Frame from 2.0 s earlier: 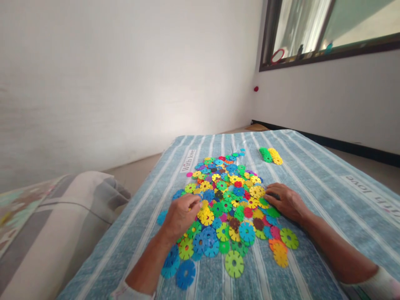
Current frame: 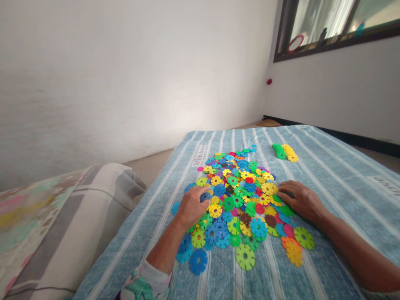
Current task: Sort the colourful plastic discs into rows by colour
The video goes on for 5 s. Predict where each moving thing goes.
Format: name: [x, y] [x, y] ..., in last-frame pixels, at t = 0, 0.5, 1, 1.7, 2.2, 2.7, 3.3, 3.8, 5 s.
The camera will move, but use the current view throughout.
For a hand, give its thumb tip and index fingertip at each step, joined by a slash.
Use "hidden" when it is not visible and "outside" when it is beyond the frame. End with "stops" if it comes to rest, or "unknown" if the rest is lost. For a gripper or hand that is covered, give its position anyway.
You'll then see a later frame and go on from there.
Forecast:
blue plastic disc: [205, 197] [200, 192] [214, 192] [218, 188] [212, 184] [219, 187] [221, 185] [220, 182] hidden
left hand: [206, 200]/[212, 190] [204, 195]/[206, 187] [215, 196]/[219, 187] [219, 193]/[221, 185] [215, 186]/[215, 178] [222, 189]/[222, 183] [220, 190]/[225, 183] [224, 185]/[224, 180] [250, 184]/[250, 182]

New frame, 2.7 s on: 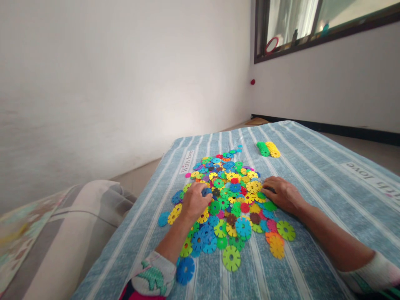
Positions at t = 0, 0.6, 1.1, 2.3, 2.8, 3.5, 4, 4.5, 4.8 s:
blue plastic disc: [206, 193] [208, 191] [206, 188] hidden hidden [239, 152] [246, 142] stops
left hand: [209, 194]/[209, 189] [208, 196]/[212, 188] [210, 191]/[210, 185] [236, 186]/[236, 184] [236, 187]/[239, 184] [242, 159]/[242, 156] [250, 144]/[248, 141] stops

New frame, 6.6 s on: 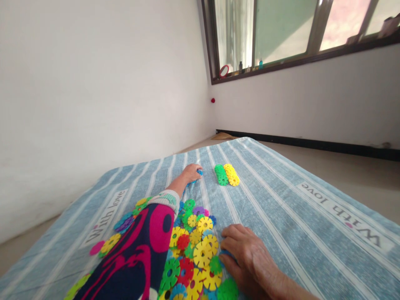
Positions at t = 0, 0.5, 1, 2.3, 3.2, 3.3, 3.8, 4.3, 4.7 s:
small green plastic disc: [216, 264] [216, 264] [216, 264] [216, 264] [216, 264] [216, 264] [216, 264] [216, 264] [238, 283]
left hand: [205, 173]/[204, 169] [199, 176]/[198, 171] [192, 182]/[190, 177] outside/[206, 292] outside outside outside outside outside
right hand: [222, 256]/[224, 260] [222, 255]/[224, 261] [224, 255]/[224, 261] [227, 255]/[225, 258] [223, 279]/[220, 267] [222, 281]/[220, 271] [223, 277]/[222, 275] [227, 284]/[221, 272] [239, 291]/[236, 280]

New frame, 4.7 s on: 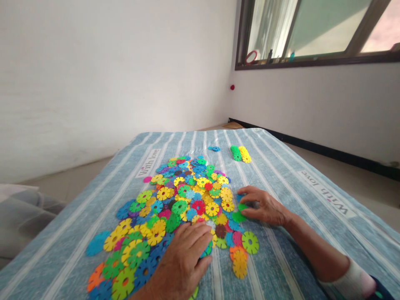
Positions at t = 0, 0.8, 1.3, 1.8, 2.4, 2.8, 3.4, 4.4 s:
small green plastic disc: [242, 208] [240, 214] [238, 217] [241, 214] stops
left hand: [203, 253]/[216, 237] [203, 254]/[216, 238] [204, 254]/[217, 238] [206, 254]/[216, 239] [198, 246]/[208, 232] [205, 253]/[208, 246] [189, 241]/[193, 246] [147, 241]/[154, 233]
right hand: [242, 213]/[240, 209] [241, 223]/[237, 214] [240, 226]/[234, 217] [240, 221]/[238, 216] stops

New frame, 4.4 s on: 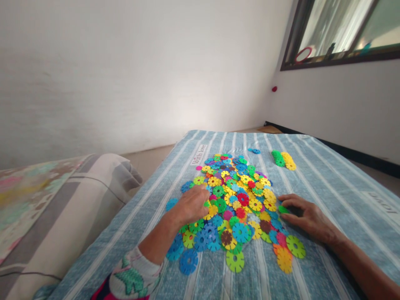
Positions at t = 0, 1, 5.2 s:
small green plastic disc: [283, 209] [255, 218] [269, 147]
left hand: [203, 208]/[207, 205] [253, 217]/[251, 212] unknown
right hand: [282, 214]/[281, 211] [256, 226]/[252, 215] [271, 198]/[261, 197]

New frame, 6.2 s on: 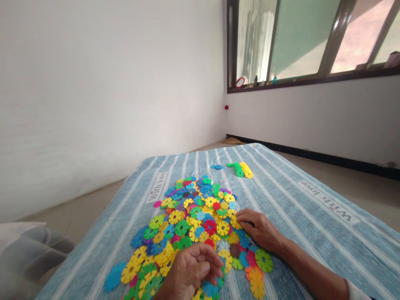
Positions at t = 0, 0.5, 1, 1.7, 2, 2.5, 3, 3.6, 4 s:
left hand: [212, 265]/[218, 259] [213, 264]/[218, 261] [215, 265]/[220, 263] [217, 267]/[222, 266] [215, 266]/[220, 263] [223, 294]/[225, 267] [230, 294]/[238, 282] [215, 268]/[224, 264] [213, 267]/[222, 261]
right hand: [241, 222]/[235, 229] [241, 224]/[236, 228] [242, 225]/[236, 229] [241, 225]/[237, 230] [245, 219]/[242, 223] [248, 216]/[244, 220] [247, 216]/[244, 223] stops

